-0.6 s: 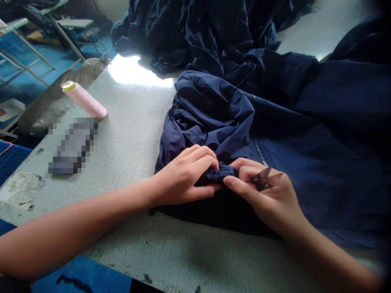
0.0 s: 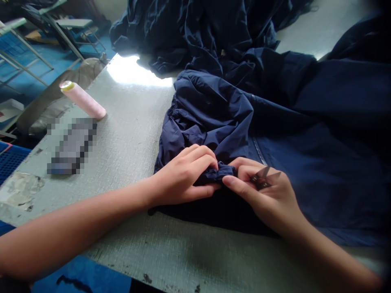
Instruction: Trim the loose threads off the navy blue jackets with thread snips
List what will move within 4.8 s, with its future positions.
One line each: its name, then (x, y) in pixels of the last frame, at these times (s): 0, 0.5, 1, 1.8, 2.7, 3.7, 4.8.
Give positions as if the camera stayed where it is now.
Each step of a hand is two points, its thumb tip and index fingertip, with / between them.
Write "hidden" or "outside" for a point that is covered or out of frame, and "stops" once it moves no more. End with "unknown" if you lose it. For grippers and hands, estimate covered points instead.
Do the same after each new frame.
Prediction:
navy blue zip jacket: (272, 146) (274, 145) (278, 147) (279, 150) (269, 144) (257, 146) (241, 144)
metal thread snips: (261, 179) (264, 179) (268, 178) (283, 167) (283, 172) (280, 173) (288, 171)
left hand: (219, 186)/(217, 174) (218, 185)/(217, 175) (222, 188)/(218, 174) (212, 197)/(219, 188) (224, 196)/(220, 172) (221, 162)/(216, 155) (218, 171)/(221, 160)
right hand: (224, 176)/(252, 197) (224, 176)/(252, 195) (232, 176)/(260, 195) (241, 174)/(265, 187) (242, 174)/(260, 191) (236, 174)/(274, 192) (243, 162)/(269, 185)

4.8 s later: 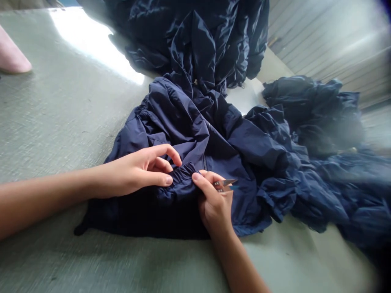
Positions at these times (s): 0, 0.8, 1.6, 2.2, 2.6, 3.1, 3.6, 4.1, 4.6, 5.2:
navy blue zip jacket: (197, 159) (202, 158) (199, 156) (205, 160) (209, 156) (219, 166) (226, 167) (221, 163) (224, 165) (223, 166)
metal thread snips: (221, 185) (218, 192) (212, 181) (213, 187) (222, 198) (219, 196) (224, 202) (228, 196) (228, 200) (228, 195)
left hand: (175, 180)/(179, 169) (180, 180)/(177, 160) (177, 179)/(181, 170) (179, 196)/(182, 170) (170, 176)/(164, 175) (174, 174)/(170, 180) (178, 240)/(190, 221) (172, 203)/(175, 197) (178, 191)/(182, 179) (170, 197)/(170, 197)
right hand: (194, 173)/(208, 195) (191, 181)/(207, 203) (188, 181)/(202, 193) (189, 197)/(205, 201) (197, 194)/(215, 215) (189, 187)/(203, 214) (195, 194)/(212, 215) (202, 193)/(213, 209) (194, 191)/(212, 216) (200, 194)/(214, 211)

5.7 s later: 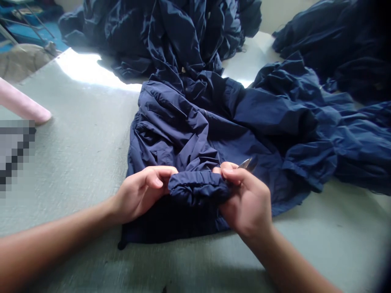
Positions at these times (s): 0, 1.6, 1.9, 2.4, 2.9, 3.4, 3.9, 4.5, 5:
navy blue zip jacket: (220, 148) (230, 159) (243, 161) (263, 155) (258, 152) (237, 151) (234, 150) (233, 147) (236, 146)
metal thread snips: (243, 166) (323, 197) (282, 179) (276, 194) (260, 193) (265, 187) (243, 191) (239, 189) (238, 189)
right hand: (224, 169)/(236, 182) (284, 184)/(282, 202) (259, 180)/(261, 190) (252, 208)/(254, 202) (244, 205)/(242, 200) (259, 180)/(248, 192) (234, 193)/(245, 210) (233, 192)/(246, 207) (233, 193)/(251, 206)

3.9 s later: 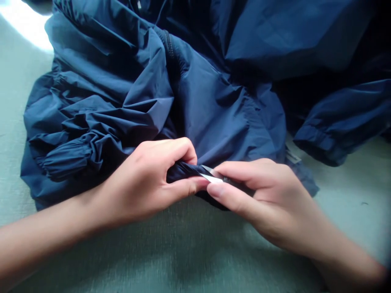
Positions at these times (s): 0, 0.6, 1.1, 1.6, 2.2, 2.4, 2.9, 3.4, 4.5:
navy blue zip jacket: (183, 99) (184, 93) (190, 89) (190, 90) (194, 83) (193, 79) (196, 78) (186, 84) (185, 83)
metal thread snips: (219, 177) (215, 173) (214, 173) (213, 171) (214, 169) (224, 151) (220, 170) (213, 172) (212, 170)
left hand: (207, 175)/(189, 175) (197, 175)/(189, 174) (201, 174)/(190, 176) (200, 172)/(190, 175) (205, 174)/(190, 173) (212, 181)/(192, 171) (206, 177)/(186, 176) (195, 172)/(184, 175) (196, 171)/(187, 176)
right hand: (202, 184)/(220, 206) (203, 180)/(223, 200) (203, 181)/(231, 198) (202, 179)/(226, 195) (204, 172)/(228, 195) (216, 155)/(233, 187) (209, 179)/(222, 180) (203, 179)/(214, 183) (205, 175)/(215, 183)

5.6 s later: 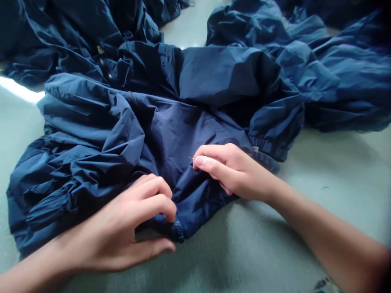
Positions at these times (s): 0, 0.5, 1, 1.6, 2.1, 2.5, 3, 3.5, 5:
metal thread snips: (195, 160) (210, 171) (198, 199) (199, 195) (192, 195) stops
left hand: (170, 237)/(169, 225) (180, 239)/(170, 223) (164, 209)/(159, 212) (171, 206)/(170, 197) (165, 200)/(166, 197) (165, 199)/(167, 197) (163, 201)/(164, 200) stops
right hand: (193, 159)/(198, 175) (193, 183)/(200, 181) (185, 222)/(182, 208) (183, 211)/(186, 202) (184, 206)/(188, 205) (182, 203)/(185, 205) (182, 202)/(185, 206) (184, 203)/(186, 208) (186, 204)/(188, 209)

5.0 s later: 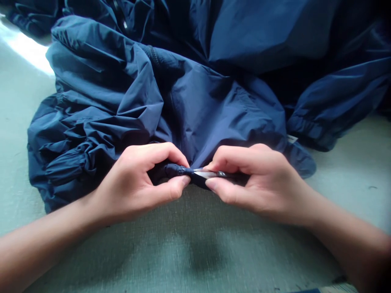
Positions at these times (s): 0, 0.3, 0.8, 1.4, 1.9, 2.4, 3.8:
navy blue zip jacket: (181, 101) (180, 100) (181, 100) (180, 99) (180, 99) (180, 99) (175, 108)
metal thread snips: (217, 174) (216, 174) (216, 174) (217, 171) (214, 175) (216, 172) (233, 162)
right hand: (209, 182)/(211, 187) (208, 182)/(210, 187) (207, 182)/(209, 186) (208, 178)/(211, 184) (207, 181)/(212, 185) (208, 179)/(213, 184) (203, 173)/(224, 189)

